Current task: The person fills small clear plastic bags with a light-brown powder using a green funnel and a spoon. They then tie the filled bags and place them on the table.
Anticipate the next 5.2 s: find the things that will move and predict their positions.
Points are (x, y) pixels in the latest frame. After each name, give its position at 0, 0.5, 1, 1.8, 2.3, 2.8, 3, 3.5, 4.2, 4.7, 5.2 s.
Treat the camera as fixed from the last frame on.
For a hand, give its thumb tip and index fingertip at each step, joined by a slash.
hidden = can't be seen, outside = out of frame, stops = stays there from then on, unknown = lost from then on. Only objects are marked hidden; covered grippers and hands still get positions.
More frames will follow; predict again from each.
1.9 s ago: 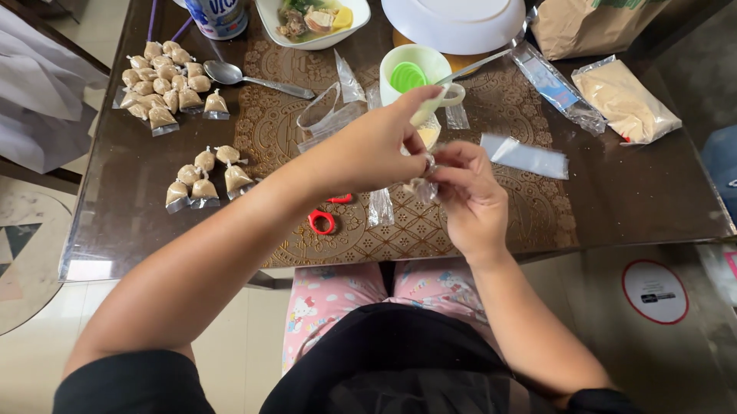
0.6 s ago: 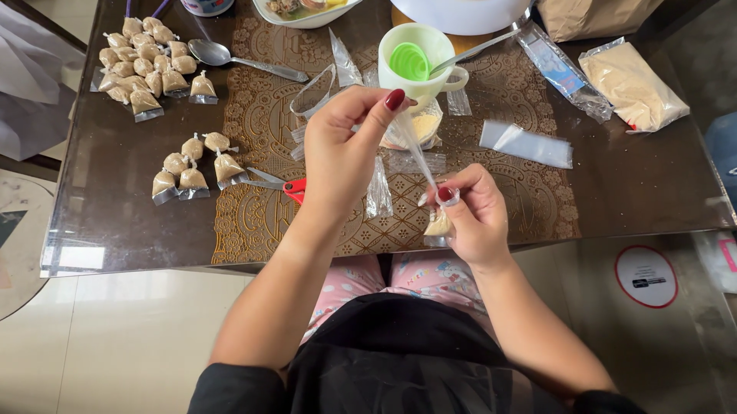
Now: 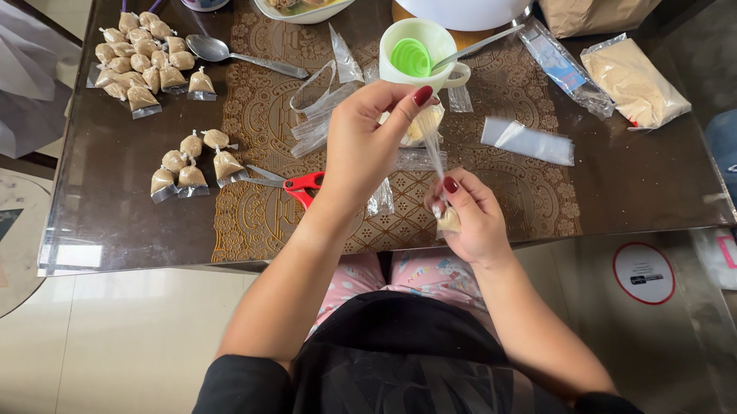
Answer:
long clear plastic bag with knotted powder end: (436, 163) (423, 158) (383, 150) (236, 94) (277, 100) (342, 98) (352, 109) (360, 115) (376, 111) (380, 114) (353, 138)
green funnel: (410, 58) (410, 58) (410, 58) (410, 58) (410, 58) (410, 58) (410, 58) outside outside (437, 27) (374, 46)
left hand: (424, 96)/(425, 96) (389, 78)/(397, 79) (334, 59)/(346, 63) (188, 2)/(180, 12) (288, 40)/(264, 29) (335, 50)/(341, 45) (360, 63)/(359, 61) (383, 56)/(384, 45) (396, 69)/(393, 60) (416, 84)/(410, 67) (371, 93)/(374, 76)
right hand: (452, 185)/(441, 194) (442, 193)/(439, 203) (419, 214)/(413, 219) (396, 184)/(398, 175) (323, 107)/(324, 60) (390, 69)/(387, 40) (412, 36)/(431, 16) outside outside (446, 2)/outside (543, 27)/outside

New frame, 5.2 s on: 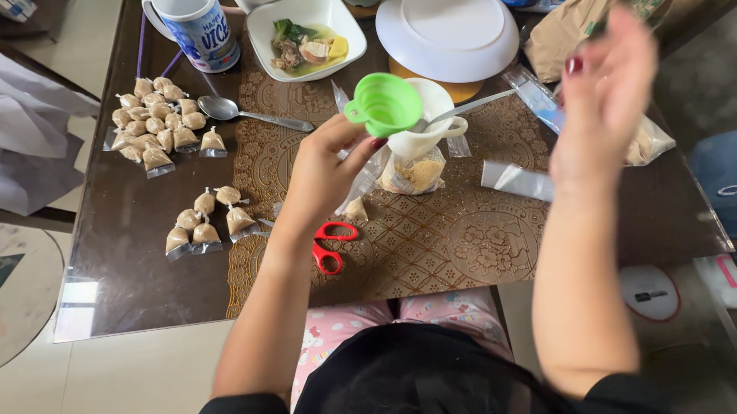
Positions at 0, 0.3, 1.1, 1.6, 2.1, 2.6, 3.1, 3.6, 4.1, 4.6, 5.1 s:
long clear plastic bag with knotted powder end: (364, 184) (358, 208) (376, 212) (379, 215) (378, 221) (372, 232) (371, 231) (374, 233) (369, 217) (373, 218) (372, 230)
green funnel: (385, 106) (375, 136) (383, 146) (388, 150) (389, 148) (387, 146) (392, 150) (387, 136) (379, 138) (390, 148) (385, 146)
plain metal spoon: (465, 108) (456, 106) (444, 154) (435, 174) (455, 146) (472, 147) (507, 126) (435, 95) (472, 128) (463, 144) (493, 139)
left hand: (380, 143)/(383, 127) (378, 174)/(389, 162) (382, 180)/(394, 171) (385, 185)/(396, 174) (390, 183)/(405, 176) (375, 179)/(377, 165) (371, 179)/(373, 166) (379, 169)/(380, 153) (376, 173)/(385, 165) (385, 184)/(396, 177) (373, 177)/(378, 161)
right hand: (540, 80)/(579, 30) (484, 88)/(474, 87) (482, 164)/(468, 165) (456, 199)/(451, 197) (497, 141)/(486, 142) (531, 139)/(518, 140) (583, 111)/(568, 114) (429, 84)/(423, 87) (505, 136)/(492, 134) (504, 139)/(493, 140) (564, 132)/(548, 138)

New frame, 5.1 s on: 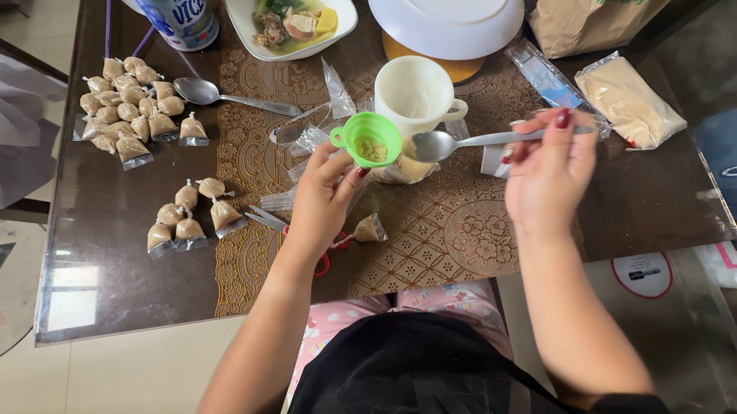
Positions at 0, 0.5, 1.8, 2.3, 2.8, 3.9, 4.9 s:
long clear plastic bag with knotted powder end: (360, 228) (362, 228) (362, 220) (363, 219) (364, 230) (360, 222) (351, 176)
green funnel: (370, 140) (381, 146) (377, 139) (381, 143) (382, 143) (375, 139) (342, 99)
plain metal spoon: (489, 139) (474, 145) (425, 138) (460, 143) (512, 120) (534, 74) (443, 111)
left hand: (360, 170)/(366, 153) (370, 173)/(376, 158) (372, 175)/(387, 166) (377, 179)/(386, 168) (369, 175)/(375, 158) (368, 171)/(374, 154) (349, 129)/(349, 112)
right hand: (566, 119)/(549, 125) (551, 146)/(539, 131) (439, 119)/(438, 119) (503, 110)/(492, 115) (603, 89)/(584, 95) (606, 93)/(586, 87) (528, 145)/(494, 116)

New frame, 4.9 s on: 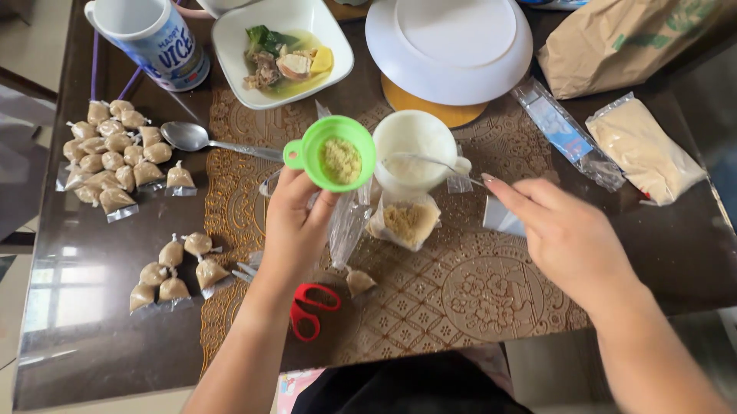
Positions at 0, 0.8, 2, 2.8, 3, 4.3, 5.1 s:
long clear plastic bag with knotted powder end: (346, 236) (345, 228) (313, 242) (335, 248) (333, 247) (334, 235) (331, 237)
green funnel: (336, 154) (333, 156) (303, 133) (342, 145) (345, 149) (347, 144) (332, 153)
plain metal spoon: (443, 166) (512, 111) (307, 121) (336, 100) (340, 116) (357, 114) (351, 99)
left hand: (343, 186)/(344, 168) (339, 181)/(339, 162) (314, 185)/(310, 168) (346, 204)/(352, 180) (353, 202)/(354, 177) (344, 186)/(347, 169) (336, 188)/(335, 172)
right hand: (534, 206)/(498, 176) (537, 140)/(530, 127) (318, 121)/(319, 102) (320, 136)/(321, 112) (326, 149)/(327, 124) (347, 135)/(349, 110) (438, 139)/(438, 145)

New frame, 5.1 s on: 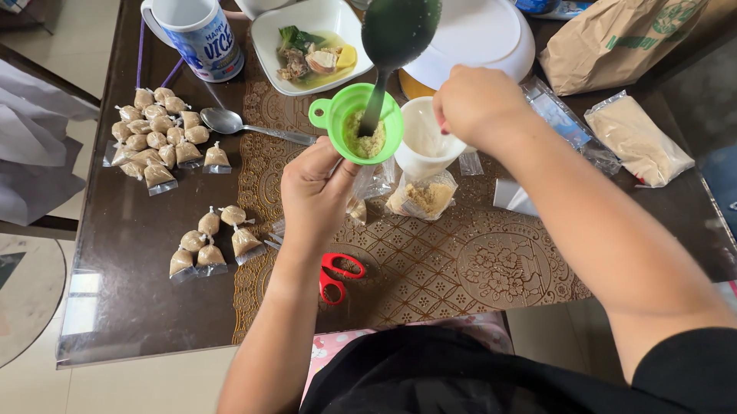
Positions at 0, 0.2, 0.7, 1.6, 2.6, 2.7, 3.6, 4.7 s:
green funnel: (363, 123) (361, 122) (360, 125) (365, 128) (336, 125) (327, 124) (323, 134) (335, 130)
plain metal spoon: (382, 75) (378, 73) (379, 77) (383, 82) (350, 74) (338, 74) (335, 80) (349, 78)
clear plastic scrap: hidden hidden hidden (429, 123) (401, 107) (385, 127) stops
left hand: (364, 155)/(364, 141) (363, 154)/(361, 142) (364, 155)/(363, 143) (368, 159)/(367, 145) (343, 157)/(343, 144) (338, 157)/(338, 147) (334, 161)/(335, 152) (342, 160)/(344, 155)
right hand: (452, 124)/(451, 129) (437, 129)/(429, 124) (428, 121)/(430, 116) (447, 125)/(446, 121) (417, 83)/(413, 73) (383, 106)/(378, 97) (427, 124)/(435, 118) (453, 108)/(461, 102)

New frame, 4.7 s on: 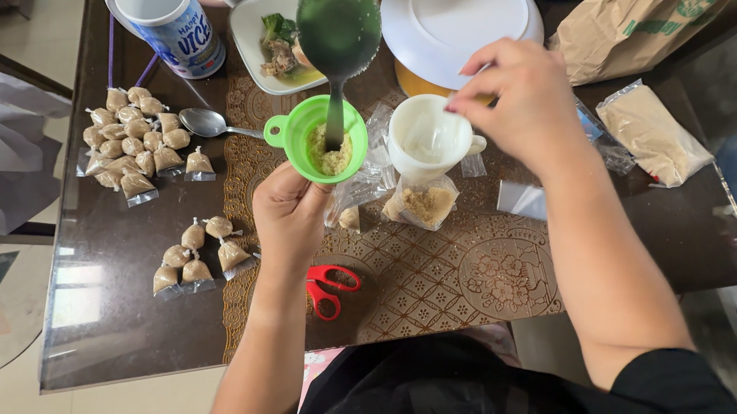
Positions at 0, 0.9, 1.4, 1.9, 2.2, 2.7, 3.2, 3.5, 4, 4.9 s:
green funnel: (324, 138) (323, 136) (322, 139) (323, 137) (322, 150) (328, 159) (330, 153) (330, 146) (330, 137) (317, 136)
plain metal spoon: (336, 80) (333, 83) (333, 85) (335, 83) (335, 96) (344, 104) (344, 102) (344, 92) (341, 86) (324, 81)
small clear plastic wrapper with red mark: (431, 132) (432, 138) (433, 141) hidden hidden hidden (427, 134) (431, 128) (421, 139) (416, 141)
right hand: (452, 108)/(461, 101) (380, 132)/(380, 106) (444, 120)/(446, 119) (406, 119)/(408, 106) (427, 127)/(419, 119) (432, 134)/(430, 136) (446, 117)/(439, 113) (458, 113)/(455, 100) (446, 122)/(448, 116) (434, 152)/(430, 134)

